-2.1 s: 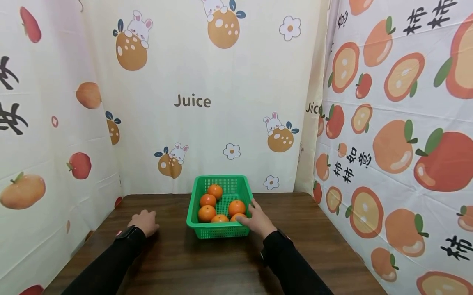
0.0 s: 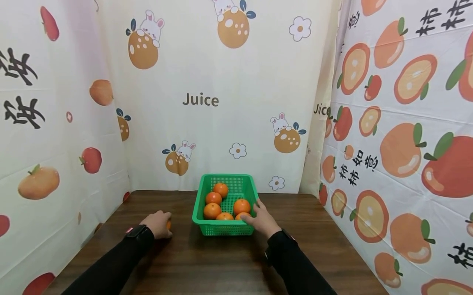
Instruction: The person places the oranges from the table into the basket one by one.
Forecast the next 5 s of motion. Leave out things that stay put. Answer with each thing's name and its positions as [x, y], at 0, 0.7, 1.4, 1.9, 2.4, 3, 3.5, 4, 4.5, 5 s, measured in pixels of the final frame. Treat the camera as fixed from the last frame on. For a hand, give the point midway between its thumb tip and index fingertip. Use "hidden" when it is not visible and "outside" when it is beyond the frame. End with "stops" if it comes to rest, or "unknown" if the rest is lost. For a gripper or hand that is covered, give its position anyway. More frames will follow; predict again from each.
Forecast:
orange: [166, 225] [182, 209] [188, 202] [195, 197] [203, 190] [210, 191] [217, 189] [225, 188] [230, 186] [233, 191]
left hand: [170, 228] [187, 212] [191, 205] [198, 199] [207, 193] [214, 196] [222, 193] [227, 194] [233, 190] [235, 194]

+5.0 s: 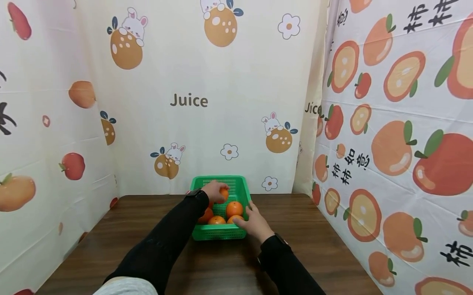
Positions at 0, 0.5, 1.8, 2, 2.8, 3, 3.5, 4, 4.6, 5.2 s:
left hand: [226, 197] [225, 204] [224, 211] unknown

